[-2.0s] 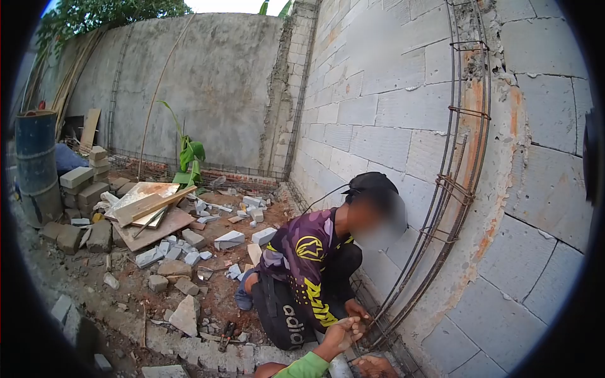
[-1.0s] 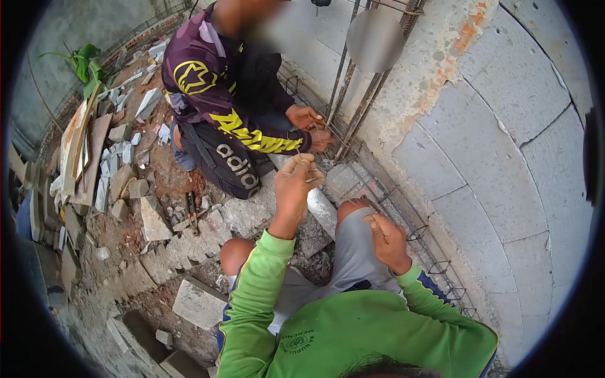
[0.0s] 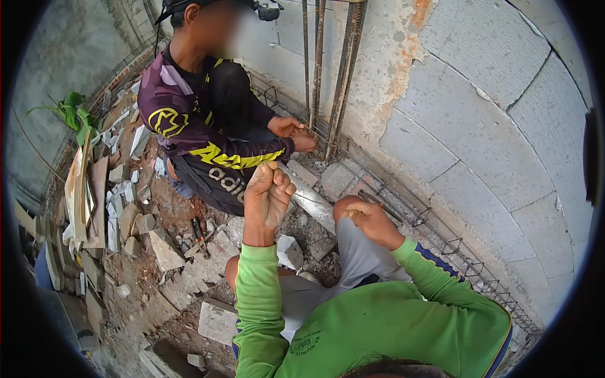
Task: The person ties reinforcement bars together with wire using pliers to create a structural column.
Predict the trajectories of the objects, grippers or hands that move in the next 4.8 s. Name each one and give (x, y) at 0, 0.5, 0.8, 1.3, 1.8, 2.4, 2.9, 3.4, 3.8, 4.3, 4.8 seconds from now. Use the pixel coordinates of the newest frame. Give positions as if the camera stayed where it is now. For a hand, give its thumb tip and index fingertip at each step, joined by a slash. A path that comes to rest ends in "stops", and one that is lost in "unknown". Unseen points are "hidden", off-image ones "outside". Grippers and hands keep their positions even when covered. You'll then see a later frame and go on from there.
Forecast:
thin tie wire: (317, 202) (299, 229) (313, 201) (329, 180) (348, 175) (347, 170) (387, 153) (350, 142) (345, 138) (344, 137) (345, 156)
left hand: (264, 165)/(274, 162) (259, 172)/(268, 173) (252, 171)/(260, 171) (327, 159)/(325, 159) (334, 129)/(337, 137) (329, 157)/(321, 161) (334, 146)/(332, 144) (334, 141)/(334, 136) (322, 132)/(326, 128) (324, 135)/(326, 127) (328, 143)/(332, 137)
right hand: (348, 213)/(344, 212) (335, 256)/(327, 253) (350, 213)/(341, 220) (323, 196)/(330, 187) (358, 190)/(349, 194) (375, 174)/(368, 173) (389, 169)/(379, 171) (340, 155)/(336, 155) (333, 150)/(329, 147) (335, 148)/(332, 147) (342, 166)/(339, 164)

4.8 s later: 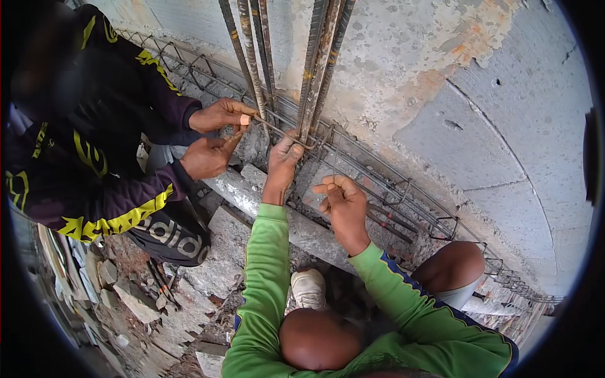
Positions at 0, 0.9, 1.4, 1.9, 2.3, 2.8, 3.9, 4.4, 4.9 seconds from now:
thin tie wire: (334, 165) (337, 171) (336, 183) (343, 179) (342, 184) (328, 187) (321, 182) stops
left hand: (300, 146)/(306, 126) (311, 142)/(304, 136) (316, 150)/(298, 134) (304, 152)/(292, 132) (310, 152)/(296, 139) (315, 152)/(307, 136) (302, 144)/(302, 126) (300, 138)/(300, 125) (291, 125)/(298, 119)
right hand: (331, 186)/(325, 182) (336, 191)/(329, 184) (338, 202)/(329, 196) (344, 195)/(336, 188) (344, 202)/(336, 197) (331, 209)/(323, 203) (325, 205)/(318, 201) (324, 198)/(317, 194) (330, 201)/(323, 198)

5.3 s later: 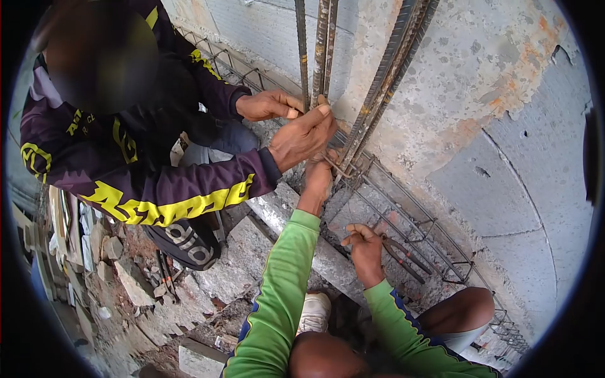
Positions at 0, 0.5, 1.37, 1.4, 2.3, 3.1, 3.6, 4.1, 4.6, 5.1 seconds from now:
thin tie wire: (352, 217) (397, 240) (472, 272) (468, 271) (378, 274) (398, 269) (421, 274) (510, 320) hidden hidden
left hand: (333, 152)/(337, 152) (320, 194)/(327, 193) (515, 252)/(497, 248) (510, 258)/(492, 253) (362, 233)/(357, 237) (387, 234)/(379, 229) (441, 229)/(438, 224) (506, 327)/(507, 298) unknown
right hand: (354, 236)/(348, 231) (388, 264)/(381, 256) (457, 283)/(445, 277) (453, 279)/(441, 274) (399, 310)/(394, 301) (415, 291)/(412, 280) (416, 290)/(405, 286) unknown

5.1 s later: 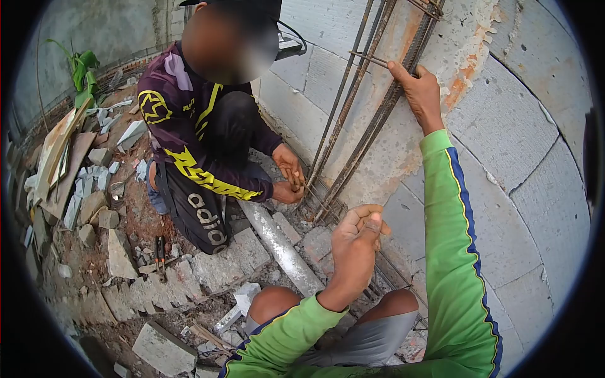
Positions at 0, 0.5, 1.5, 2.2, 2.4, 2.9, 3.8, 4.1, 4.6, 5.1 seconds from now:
thin tie wire: (386, 215) (388, 211) (386, 249) (366, 259) (353, 256) (354, 260) (335, 243) (329, 234) (349, 240) (336, 246)
rectangular rebar stirrup: (382, 62) (372, 84) (369, 77) (345, 137) (341, 147) (334, 160) (338, 156) stops
left hand: (377, 214)/(380, 210) (379, 216)/(381, 211) (386, 224)/(393, 220) (357, 213)/(358, 206) (343, 213)/(344, 208) (349, 216)/(350, 211) (334, 204)/(337, 201) (326, 202)/(328, 199) (339, 214)/(345, 216) (329, 212)/(333, 212)
right hand: (391, 66)/(402, 79) (380, 97)/(386, 111) (374, 92)/(375, 91) (355, 142)/(370, 134) (349, 159)/(360, 153) (341, 171)/(353, 164) (342, 170)/(359, 154) (360, 190)/(371, 177) (356, 254)/(352, 247) (352, 263)/(343, 258)

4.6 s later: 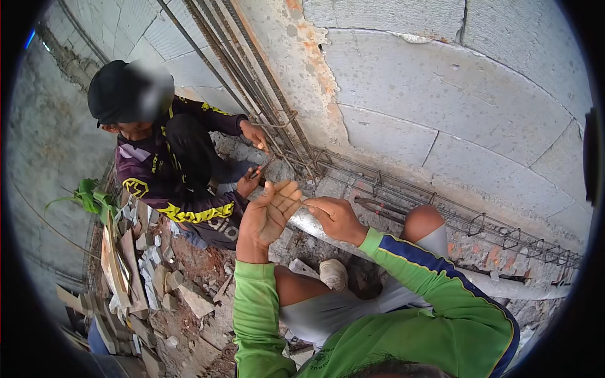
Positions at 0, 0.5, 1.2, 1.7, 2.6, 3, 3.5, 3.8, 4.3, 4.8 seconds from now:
thin tie wire: (295, 199) (292, 209) (318, 203) (312, 204) (323, 186) (313, 172) stops
left hand: (266, 184)/(280, 180) (272, 182)/(280, 177) (298, 186)/(307, 190) (291, 182)/(303, 189) (304, 173)/(306, 179) (301, 171)/(292, 166) (295, 175)/(293, 171) (296, 173)/(297, 171) (301, 167)/(300, 162) (304, 164)/(303, 165)
right hand: (311, 209)/(307, 203) (310, 220)/(302, 217) (332, 209)/(328, 208) (327, 212)/(322, 216) (339, 199)/(335, 196) (329, 185)/(329, 180) (328, 177)/(325, 177) stops

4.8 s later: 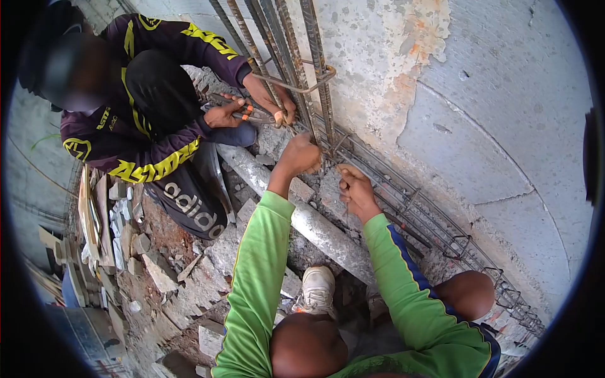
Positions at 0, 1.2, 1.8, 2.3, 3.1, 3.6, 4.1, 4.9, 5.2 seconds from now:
thin tie wire: (330, 159) (325, 157) (321, 158) (321, 153) (317, 153) (325, 155) (327, 158) (316, 164) (311, 149)
left hand: (320, 150)/(317, 150) (310, 150)/(315, 140) (304, 145)/(306, 131) (311, 139)/(305, 127) (300, 143)/(301, 143) (324, 155)/(321, 151) (320, 160)/(321, 152) (319, 147)/(312, 137) (317, 147)/(314, 139)
right hand: (344, 171)/(337, 169) (342, 166)/(340, 162) (333, 160)/(327, 168) (332, 156)/(325, 165) (333, 154)/(324, 159) (332, 158)/(326, 162) (332, 159)/(326, 167) (312, 180)/(312, 178) (311, 159)/(315, 162)

